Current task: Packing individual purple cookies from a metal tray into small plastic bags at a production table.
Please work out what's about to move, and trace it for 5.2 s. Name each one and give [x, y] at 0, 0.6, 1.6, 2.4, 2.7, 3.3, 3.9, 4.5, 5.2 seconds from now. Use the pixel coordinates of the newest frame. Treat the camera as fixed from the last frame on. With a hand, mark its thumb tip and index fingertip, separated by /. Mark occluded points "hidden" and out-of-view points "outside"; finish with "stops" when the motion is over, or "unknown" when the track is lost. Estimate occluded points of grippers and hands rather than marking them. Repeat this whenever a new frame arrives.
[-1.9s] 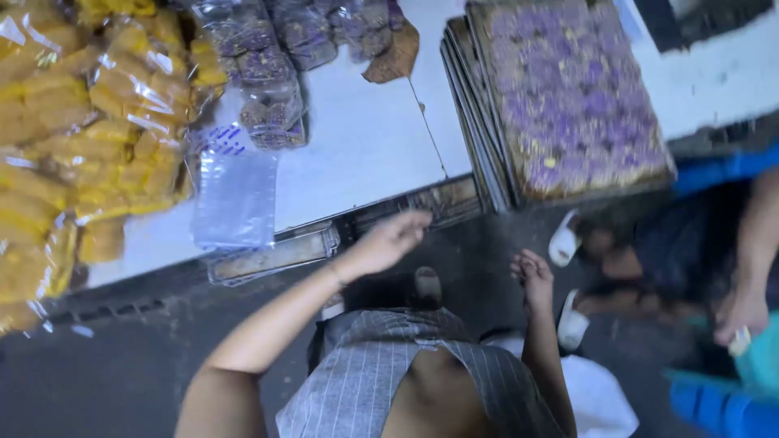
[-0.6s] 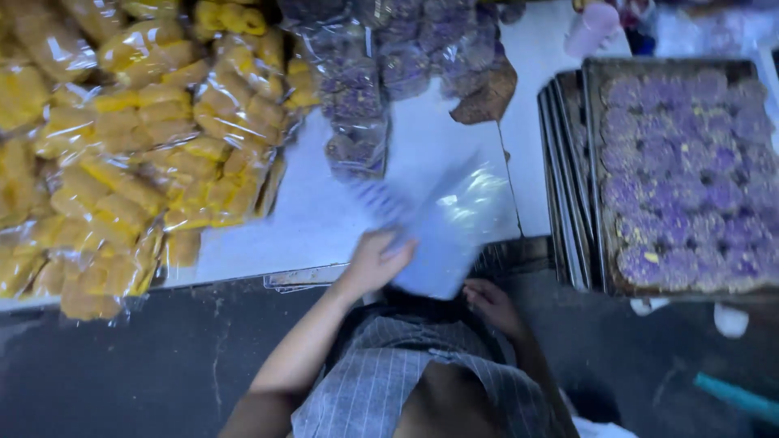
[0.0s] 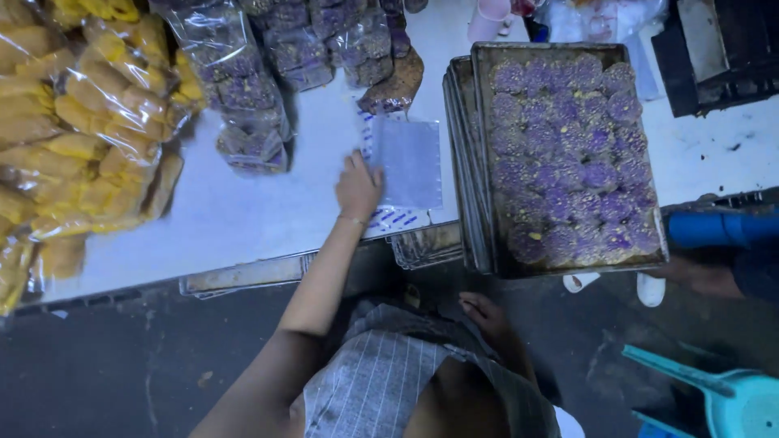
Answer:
small clear plastic bag: hidden hidden [450, 300] [411, 283] [452, 281] [491, 308] [476, 318] [449, 312] [505, 250]
purple cookie: [528, 242] [528, 242] [528, 242] [533, 240] [505, 241] [511, 242] [511, 242] [509, 242] hidden
stack of purple cookies: hidden hidden hidden hidden hidden [659, 232] [602, 244] [529, 243] [578, 229]
left hand: [380, 172]/[358, 154] [399, 186]/[396, 188] [450, 288]/[451, 286] [371, 277]/[387, 278] [412, 287]/[427, 285] [456, 310]/[469, 305] [443, 322]/[452, 316] [411, 296]/[433, 296] [515, 205]/[525, 200]
right hand: [464, 305]/[459, 294] [484, 309]/[475, 300] [461, 293]/[457, 287] [512, 251]/[546, 228] [527, 240]/[526, 234] [658, 248]/[665, 231] [575, 263]/[611, 231] [515, 262]/[544, 231] [567, 248]/[589, 208]

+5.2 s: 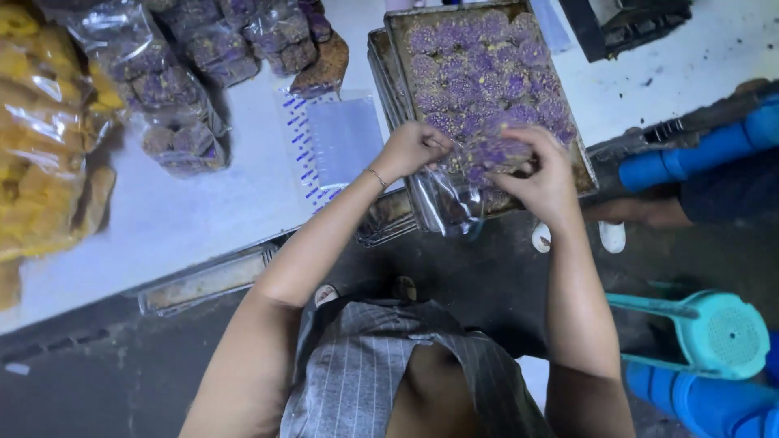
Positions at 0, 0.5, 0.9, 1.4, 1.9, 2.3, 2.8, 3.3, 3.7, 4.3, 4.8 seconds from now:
small clear plastic bag: [444, 197] [449, 212] [455, 206] [421, 178] [452, 193] [422, 185] [382, 203] [364, 179] [360, 192] [338, 222] [269, 231]
stack of purple cookies: [499, 156] [455, 185] [456, 196] [430, 168] [458, 189] [419, 183] [389, 185] [366, 187] [360, 195] hidden hidden
stack of purple cookies: hidden hidden hidden hidden hidden hidden [439, 129] [454, 120] [388, 136] [312, 192] hidden
left hand: [444, 151]/[453, 145] [437, 188]/[448, 155] [444, 194]/[452, 162] [427, 155]/[428, 151] [448, 168]/[452, 172] [472, 218]/[491, 212] [367, 183]/[387, 152] [338, 167]/[347, 153] [344, 182]/[347, 150] [294, 196]/[317, 156] [249, 229]/[270, 206]
right hand: [494, 177]/[503, 133] [466, 191]/[440, 181] [467, 201]/[438, 186] [435, 182]/[417, 160] [485, 194]/[452, 167] [439, 210]/[439, 180] [432, 166]/[421, 115] [452, 135]/[459, 87] [371, 143]/[397, 106] [322, 194]/[305, 193] [288, 239]/[280, 225]

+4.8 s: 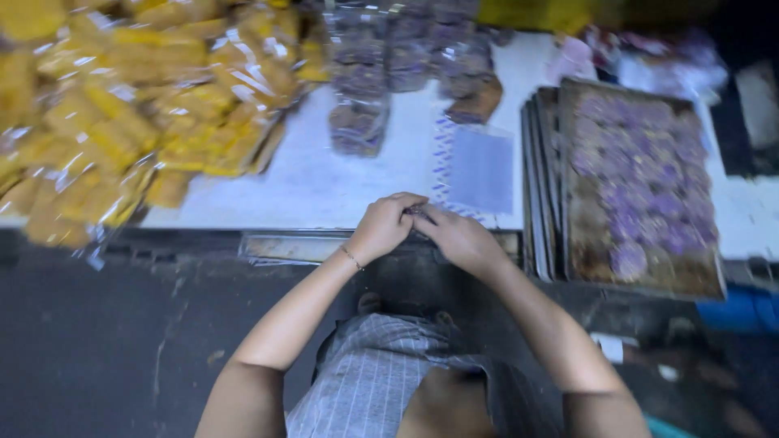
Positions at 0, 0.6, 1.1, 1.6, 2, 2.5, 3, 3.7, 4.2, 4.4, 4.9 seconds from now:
small clear plastic bag: [416, 221] [413, 250] [357, 147] [353, 153] stops
small clear plastic bag: hidden hidden hidden hidden hidden [538, 294] [475, 297] [453, 272] [498, 283] [500, 284] [499, 294]
purple cookie: [628, 260] [628, 260] [628, 260] [628, 260] [628, 260] [628, 260] [617, 257] [587, 245] stops
stack of purple cookies: hidden hidden hidden hidden hidden hidden hidden [700, 240] [710, 247] [686, 235] [639, 230]
left hand: [410, 214]/[430, 201] [415, 236]/[421, 233] [346, 142]/[348, 140] [495, 196]/[484, 184] [494, 151]/[484, 157] [539, 264]/[539, 264] [455, 267]/[462, 264] [429, 263]/[441, 258] [473, 272]/[480, 265] [474, 275]/[479, 268] [476, 278]/[480, 270]
right hand: [425, 235]/[419, 220] [422, 230]/[420, 232] [494, 254]/[485, 246] [545, 273]/[531, 267] [594, 284]/[586, 272] [530, 266]/[527, 269] [613, 280]/[590, 260] [690, 248]/[696, 224] [729, 252]/[722, 235] [676, 244]/[698, 226] [650, 246]/[650, 231]

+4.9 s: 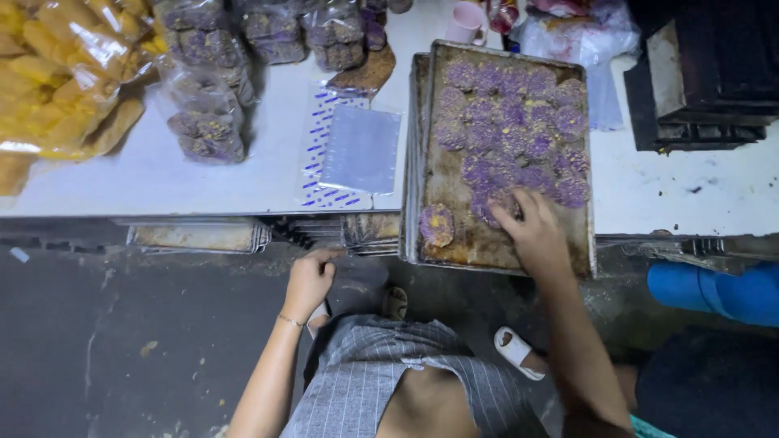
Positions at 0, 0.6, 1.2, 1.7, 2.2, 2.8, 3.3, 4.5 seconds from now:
small clear plastic bag: [359, 280] [408, 237] [380, 181] [445, 230] [449, 210] [439, 193] [367, 173] [200, 163]
purple cookie: [437, 225] [423, 216] hidden hidden hidden hidden hidden hidden
stack of purple cookies: [503, 206] [449, 207] [374, 170] [404, 185] [453, 211] [431, 202] hidden hidden
stack of purple cookies: hidden hidden hidden hidden [476, 178] [486, 137] [375, 169] hidden
left hand: [331, 264]/[341, 255] [400, 227]/[419, 218] [399, 206]/[436, 185] [444, 217]/[442, 222] [432, 196]/[454, 179] [422, 172]/[446, 156] [348, 143]/[368, 142] [374, 162]/[376, 167]
right hand: [514, 223]/[511, 207] [435, 223]/[482, 190] [450, 224]/[444, 202] [458, 239]/[440, 232] [465, 196]/[460, 159] [479, 152]/[491, 121] [377, 173]/[382, 154] [356, 221]/[359, 204]

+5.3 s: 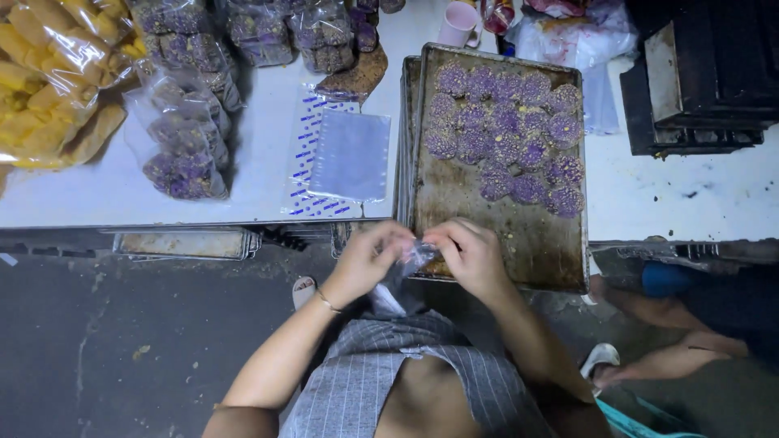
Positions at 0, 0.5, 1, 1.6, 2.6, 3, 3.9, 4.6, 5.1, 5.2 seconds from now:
small clear plastic bag: [402, 274] [402, 264] [373, 250] [383, 259] [388, 261] [410, 278] [428, 222] [452, 219] [376, 183] [369, 187]
purple cookie: [494, 183] [496, 178] [467, 221] [467, 221] [467, 221] [467, 221] [451, 193] hidden hidden hidden
purple cookie: [528, 189] [507, 188] [486, 188] [517, 233] [517, 233] [518, 236] hidden hidden hidden hidden
stack of purple cookies: [564, 201] [564, 201] [564, 201] [561, 202] [557, 181] [526, 226] [457, 189] hidden hidden hidden
left hand: [413, 250]/[417, 242] [375, 240]/[384, 236] [337, 227]/[352, 224] [353, 226]/[371, 226] [359, 247]/[384, 241] [372, 246]/[405, 244] [415, 200]/[444, 187] [447, 203]/[475, 166] [358, 187]/[384, 144] [351, 179]/[376, 140]
right hand: [430, 233]/[427, 237] [476, 185]/[502, 166] [496, 226]/[488, 206] [554, 210]/[561, 184] [551, 188]/[571, 163] [502, 239]/[541, 215] [454, 220]/[451, 182] [439, 226]/[432, 203] [418, 135]/[436, 96] [421, 143]/[413, 106]

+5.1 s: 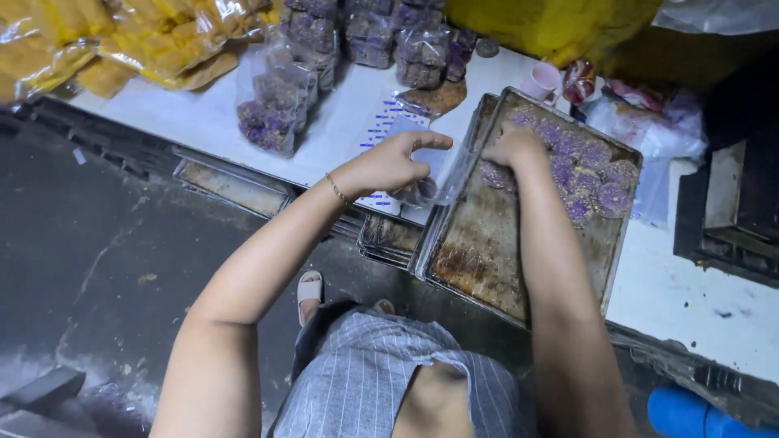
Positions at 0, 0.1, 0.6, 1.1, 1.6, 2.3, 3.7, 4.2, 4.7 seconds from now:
small clear plastic bag: [426, 185] [417, 187] [397, 176] [391, 148] [360, 55] stops
small clear plastic bag: hidden hidden hidden hidden hidden [425, 205] [380, 206] [401, 216] [441, 231]
stack of purple cookies: [499, 146] [486, 144] [407, 165] hidden hidden hidden hidden hidden hidden
stack of purple cookies: hidden hidden hidden hidden hidden hidden [538, 195] [596, 208] [601, 181]
left hand: [418, 172]/[451, 146] [413, 165]/[444, 141] [397, 144]/[416, 124] [379, 111]/[386, 115] [370, 84]/[403, 63] [427, 201]/[423, 195] [371, 172]/[381, 179] [383, 186]/[397, 191] [409, 198]/[430, 199]
right hand: [474, 160]/[501, 134] [476, 167]/[479, 134] [411, 169]/[404, 147] [392, 115]/[391, 118] [471, 224]/[475, 216] [426, 203]/[431, 187] [522, 197]/[550, 190] [589, 208]/[616, 193] [593, 210]/[602, 169]

